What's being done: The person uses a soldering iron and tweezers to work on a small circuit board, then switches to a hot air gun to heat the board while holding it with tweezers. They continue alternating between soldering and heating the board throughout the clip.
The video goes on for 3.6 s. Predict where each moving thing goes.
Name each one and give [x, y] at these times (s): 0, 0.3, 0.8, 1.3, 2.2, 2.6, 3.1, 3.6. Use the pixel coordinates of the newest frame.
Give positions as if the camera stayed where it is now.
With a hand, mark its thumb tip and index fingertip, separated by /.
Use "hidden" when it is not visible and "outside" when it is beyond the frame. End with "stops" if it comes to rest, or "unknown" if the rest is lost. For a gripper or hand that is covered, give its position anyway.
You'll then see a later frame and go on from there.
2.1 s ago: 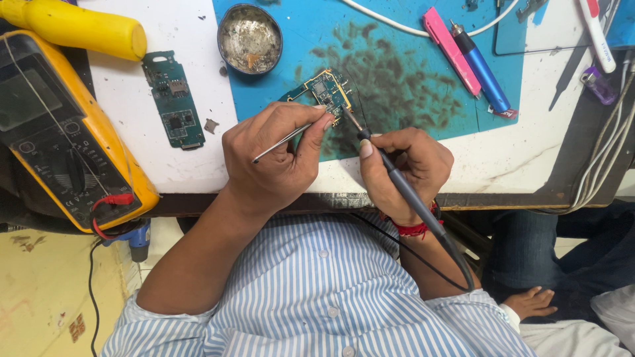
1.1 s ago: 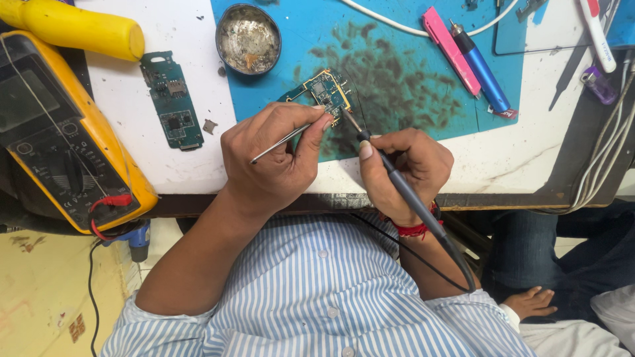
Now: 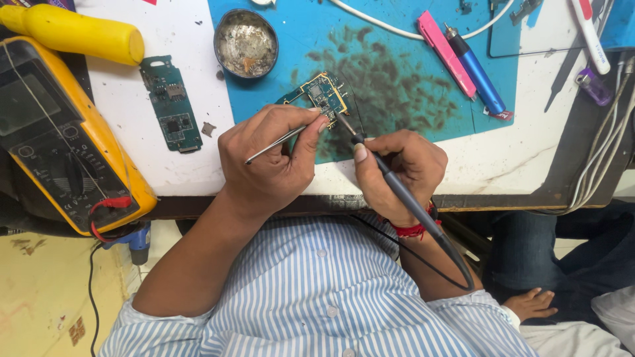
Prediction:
metal tweezers: [285, 138] [281, 142] [279, 138] [272, 130] [224, 177] [221, 167] [229, 157] [232, 151]
grey soldering iron: [400, 189] [399, 190] [397, 189] [407, 184] [361, 148] [375, 160] [383, 180] [379, 188]
L-shaped green circuit board with gold trim: [322, 95] [322, 95] [322, 95] [322, 95] [331, 121] [351, 128] [329, 123] [313, 126]
left hand: [322, 119]/[310, 117] [318, 122]/[306, 120] [316, 119]/[306, 118] [310, 114]/[300, 110] [258, 161]/[243, 150] [254, 152]/[240, 145] [268, 143]/[258, 132] [271, 137]/[263, 135]
right hand: [360, 146]/[371, 145] [361, 148]/[372, 146] [357, 147]/[369, 145] [371, 141]/[383, 128] [340, 150]/[334, 93] [321, 152]/[364, 102] [348, 147]/[364, 118] [352, 160]/[371, 130]

